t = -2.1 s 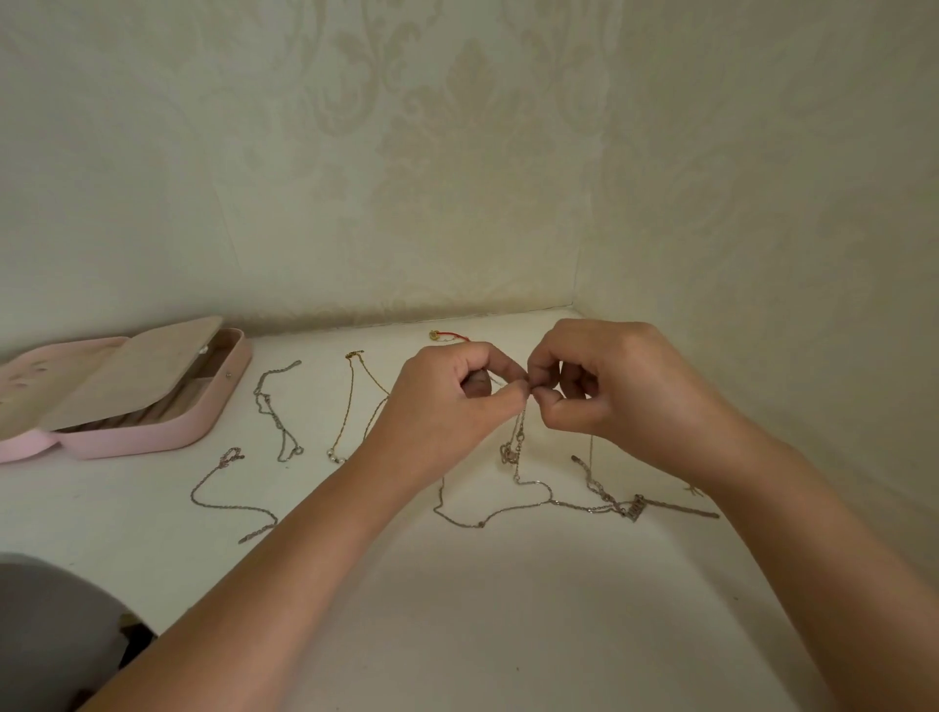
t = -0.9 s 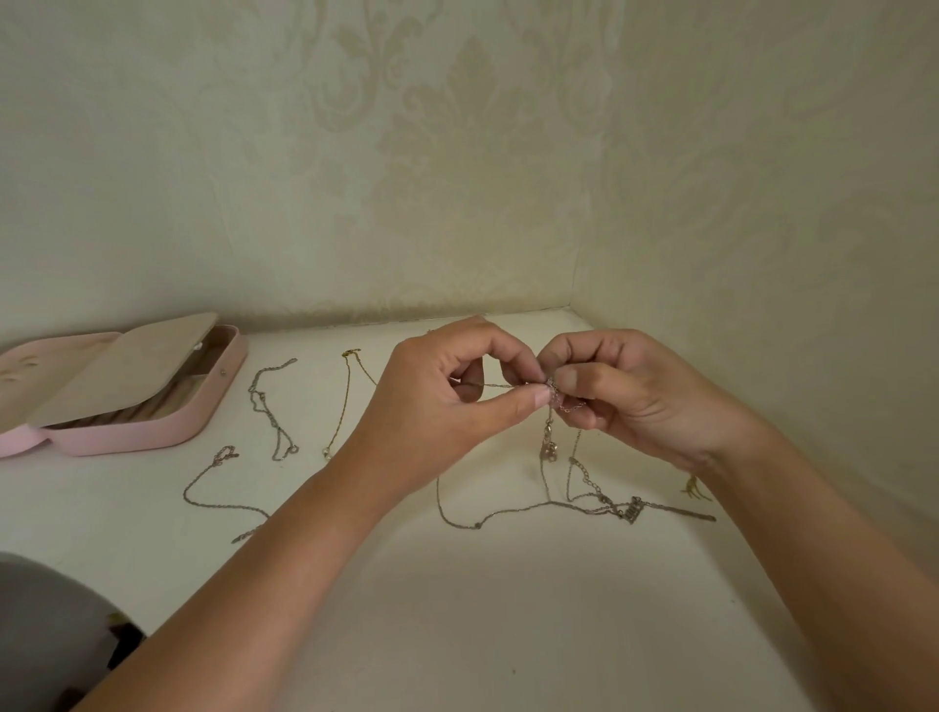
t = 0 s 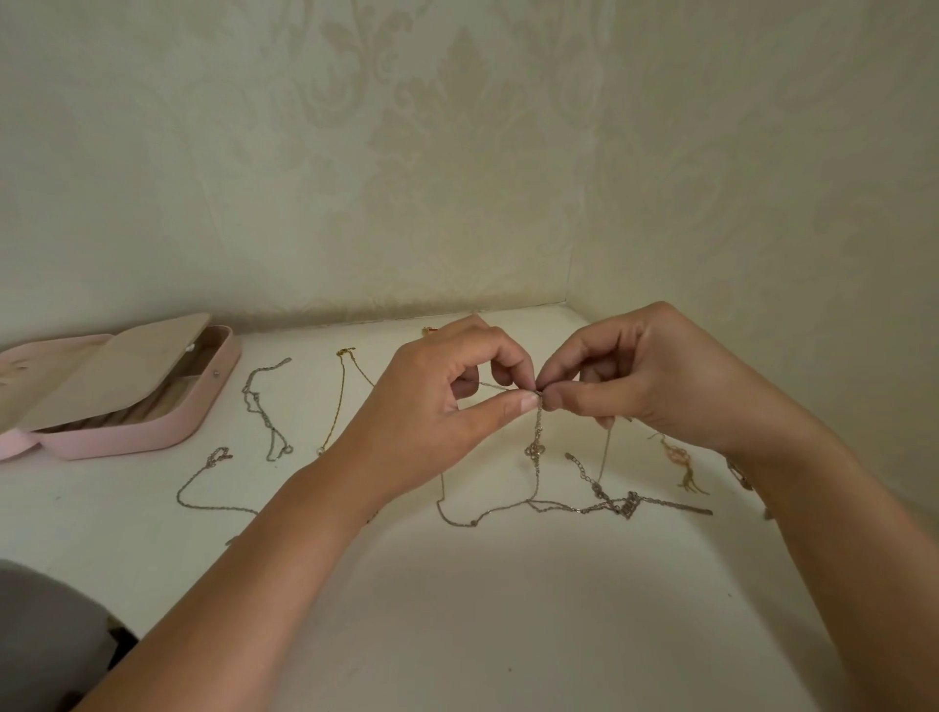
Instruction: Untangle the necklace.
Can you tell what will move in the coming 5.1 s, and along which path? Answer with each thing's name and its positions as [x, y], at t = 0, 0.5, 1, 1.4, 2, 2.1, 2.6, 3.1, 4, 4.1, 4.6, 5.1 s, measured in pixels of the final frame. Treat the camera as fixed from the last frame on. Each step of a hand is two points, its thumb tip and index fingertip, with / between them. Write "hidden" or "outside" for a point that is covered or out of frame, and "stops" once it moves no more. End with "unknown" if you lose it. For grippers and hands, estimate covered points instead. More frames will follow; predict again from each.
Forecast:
tangled silver necklace with pendants: [536, 452] [529, 456] [527, 460] [528, 448] [515, 445] [527, 436] [521, 433] [518, 441] [520, 464] [533, 469] [532, 449] [557, 442]
left hand: [543, 398]/[538, 392] [537, 402]/[529, 393] [540, 390]/[531, 391] [533, 390]/[532, 384] [532, 377]/[530, 379] [530, 372]/[528, 381] [526, 359]/[524, 359] [517, 375]/[519, 380] [522, 394]/[523, 409] [520, 394]/[522, 411] [512, 375]/[517, 404] [518, 366]/[515, 390]
right hand: [538, 400]/[537, 397] [534, 410]/[531, 402] [537, 394]/[542, 396] [534, 389]/[538, 391] [534, 373]/[535, 375] [530, 364]/[531, 368] [518, 364]/[528, 367] [514, 383]/[525, 381] [522, 414]/[533, 416] [519, 405]/[527, 403] [523, 380]/[513, 373] [522, 365]/[547, 399]

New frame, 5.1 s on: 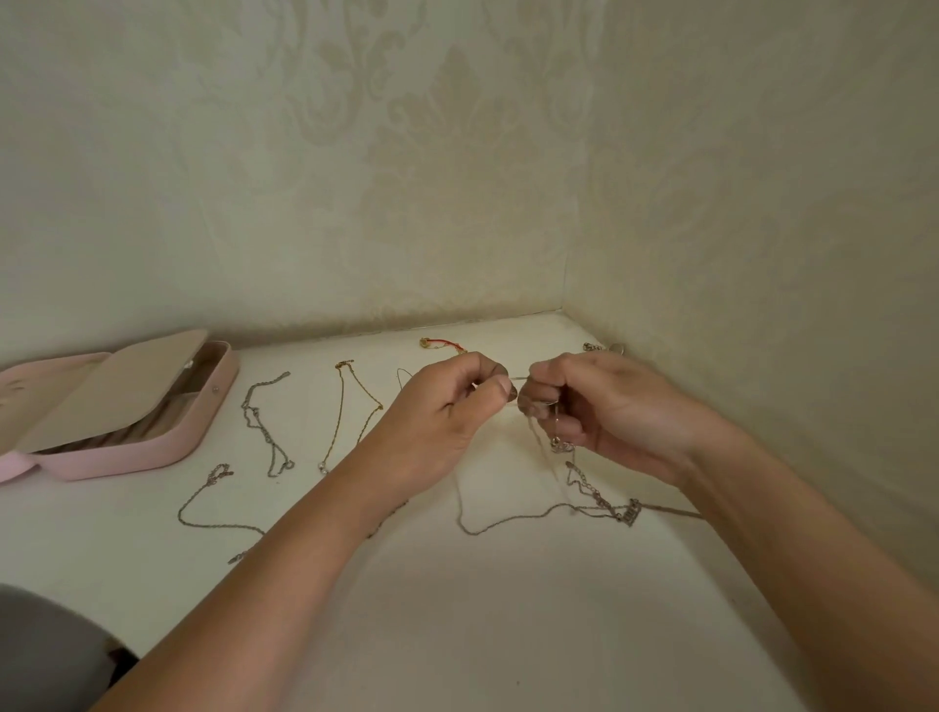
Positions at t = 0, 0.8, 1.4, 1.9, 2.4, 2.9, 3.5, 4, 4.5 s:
tangled silver necklace with pendants: [558, 452] [542, 435] [577, 461] [552, 437] [528, 439] [542, 496] [617, 471] [627, 515] [622, 491]
left hand: [517, 377]/[515, 401] [511, 374]/[502, 433] [410, 311]/[376, 364] [310, 376]/[364, 401] [324, 544]/[325, 512] [347, 428]/[431, 456] [181, 416]/[281, 445] [392, 512]/[421, 499] [675, 435]/[621, 402]
right hand: [521, 376]/[547, 410] [587, 317]/[589, 343] [607, 323]/[612, 334] [642, 298]/[636, 306] [643, 304]/[631, 312] [603, 442]/[606, 426] [682, 361]/[711, 396] [679, 292]/[670, 357] [634, 326]/[624, 397]

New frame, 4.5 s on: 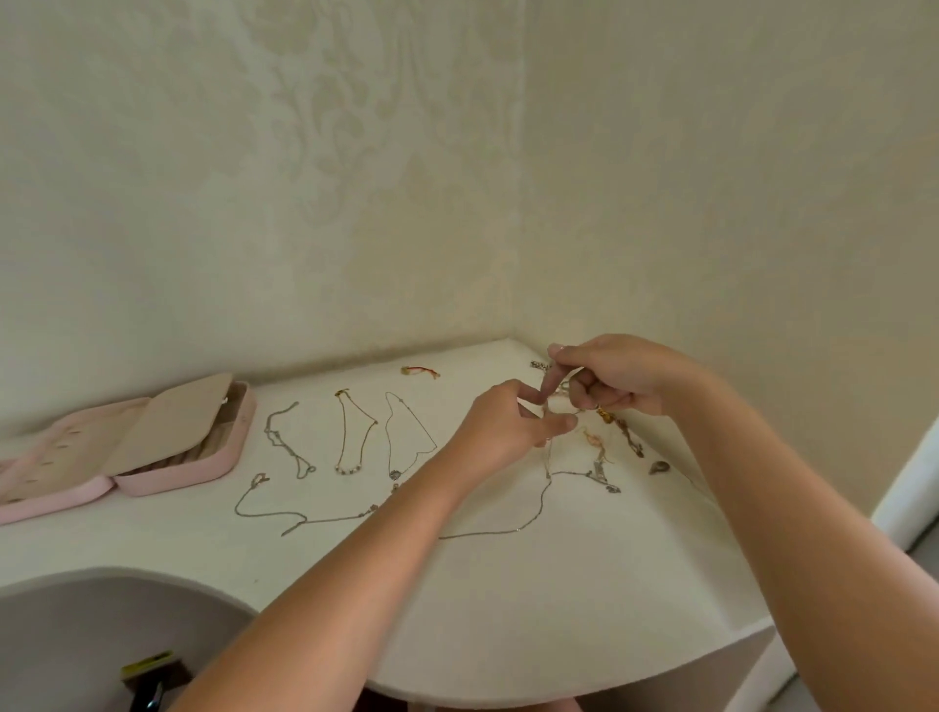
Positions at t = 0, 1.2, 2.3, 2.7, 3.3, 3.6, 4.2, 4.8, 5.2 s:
tangled silver necklace with pendants: [549, 458] [494, 423] [508, 413] [508, 407] [509, 413] [507, 409] [502, 415] [499, 406] [497, 406]
left hand: [577, 417]/[547, 400] [519, 385]/[523, 381] [514, 379]/[524, 386] [516, 378]/[511, 399] [511, 376]/[493, 399] [502, 373]/[496, 402] [499, 378]/[505, 376] [494, 363]/[501, 363] [495, 362]/[499, 363]
right hand: [547, 349]/[545, 395] [534, 370]/[531, 369] [518, 373]/[514, 372] [508, 371]/[508, 366] [508, 373]/[508, 374] [506, 374]/[507, 373] [503, 381]/[506, 376] [501, 374]/[502, 370] [500, 371]/[500, 369]

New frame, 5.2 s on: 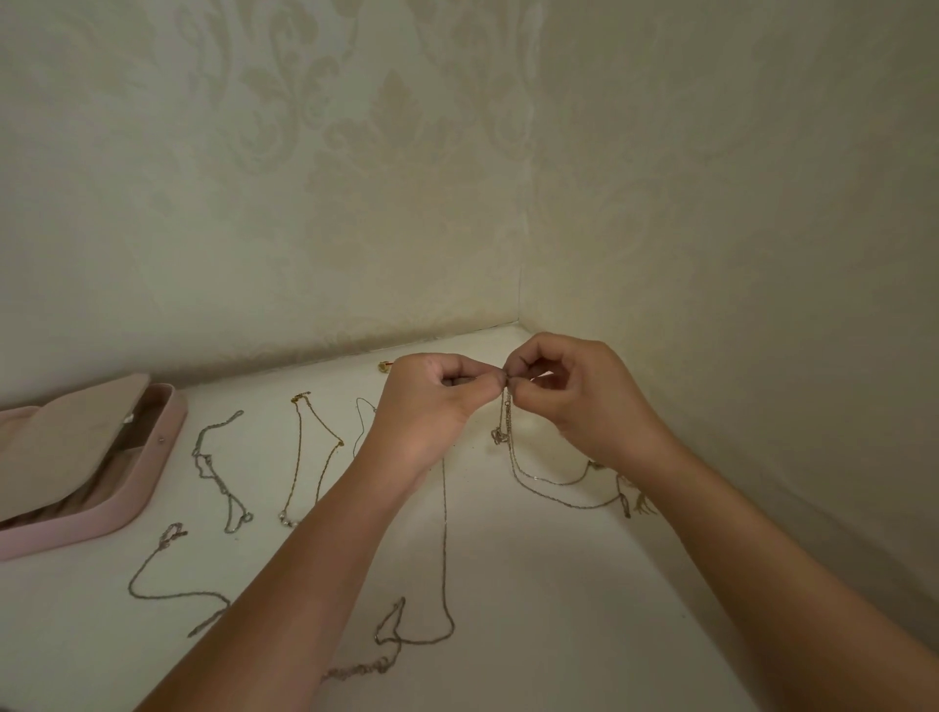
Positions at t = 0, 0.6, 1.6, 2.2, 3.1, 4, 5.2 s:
tangled silver necklace with pendants: [503, 437] [505, 425] [509, 434] [508, 437] [514, 434] [508, 436] [525, 449]
left hand: [501, 374]/[507, 377] [494, 370]/[502, 370] [501, 384]/[503, 393] [505, 373]/[508, 388] [508, 370]/[510, 375] [504, 384]/[505, 388] [522, 402]/[520, 405]
right hand: [508, 388]/[509, 386] [507, 376]/[503, 374] [515, 382]/[504, 379] [514, 386]/[509, 388] [514, 376]/[511, 383] [507, 395]/[503, 392] [518, 405]/[520, 406]

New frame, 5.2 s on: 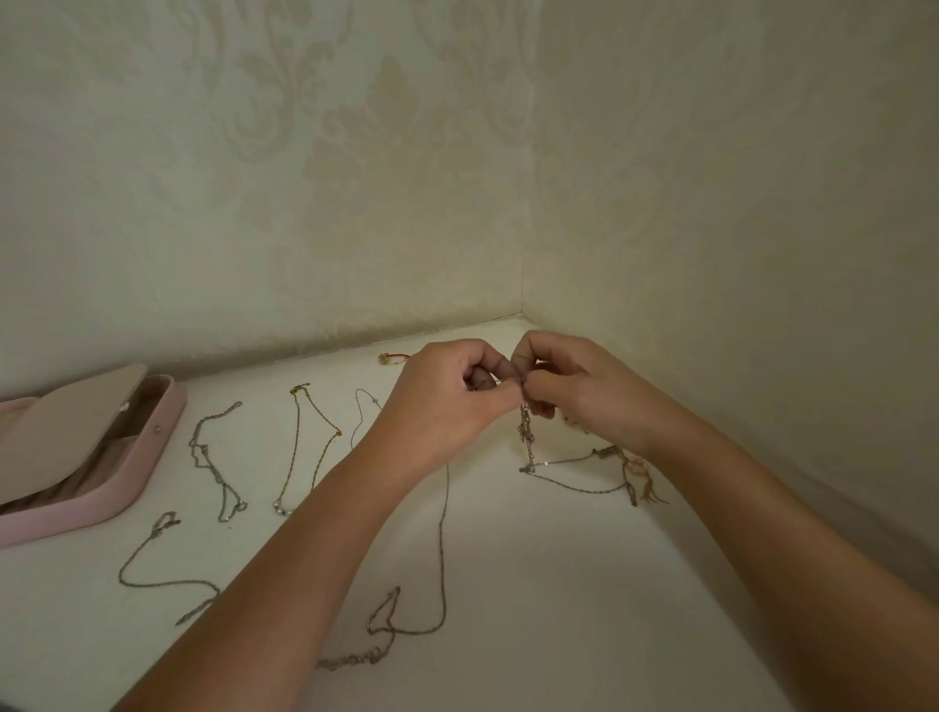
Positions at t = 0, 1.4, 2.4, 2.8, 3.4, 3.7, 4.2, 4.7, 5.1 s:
tangled silver necklace with pendants: [525, 433] [512, 432] [514, 421] [507, 419] [505, 432] [494, 433] [492, 419] [504, 416] [509, 421]
left hand: [522, 386]/[519, 388] [508, 358]/[512, 363] [500, 363]/[505, 386] [500, 354]/[511, 372] [512, 369]/[515, 384] [504, 372]/[505, 383] [505, 361]/[509, 378] [507, 360]/[504, 369] [512, 355]/[520, 356]
right hand: [517, 387]/[519, 389] [511, 368]/[513, 379] [511, 366]/[512, 378] [509, 360]/[515, 364] [511, 375]/[513, 388] [510, 380]/[505, 392] [512, 366]/[518, 366] [516, 360]/[505, 359] [515, 357]/[512, 370]

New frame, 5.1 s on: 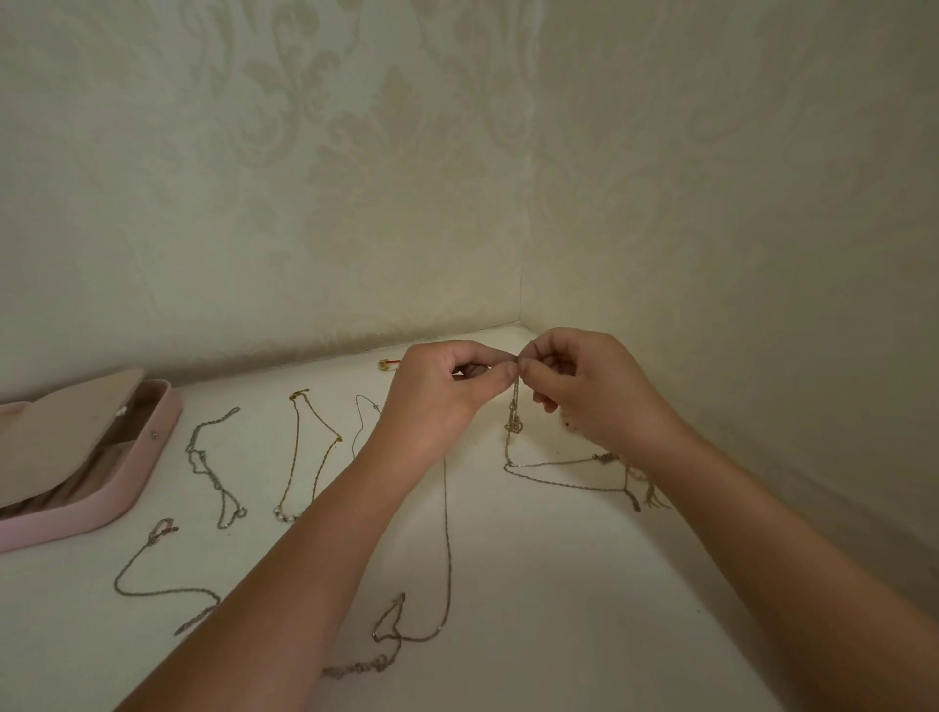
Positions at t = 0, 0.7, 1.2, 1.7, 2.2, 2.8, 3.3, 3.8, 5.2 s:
tangled silver necklace with pendants: [514, 426] [493, 440] [514, 442] [494, 435] [517, 416] [504, 409] [515, 406] [515, 404] [528, 439]
left hand: [517, 360]/[524, 361] [495, 379]/[496, 401] [515, 387]/[520, 387] [496, 383]/[498, 407] [503, 345]/[507, 380] [506, 345]/[517, 363] [509, 338]/[517, 348] [511, 346]/[520, 363] [511, 367]/[519, 394]
right hand: [519, 363]/[516, 375] [499, 385]/[506, 392] [504, 382]/[531, 399] [501, 384]/[507, 398] [507, 372]/[514, 370] [508, 358]/[514, 367] [513, 359]/[507, 342] [520, 361]/[522, 358] [517, 389]/[529, 394]

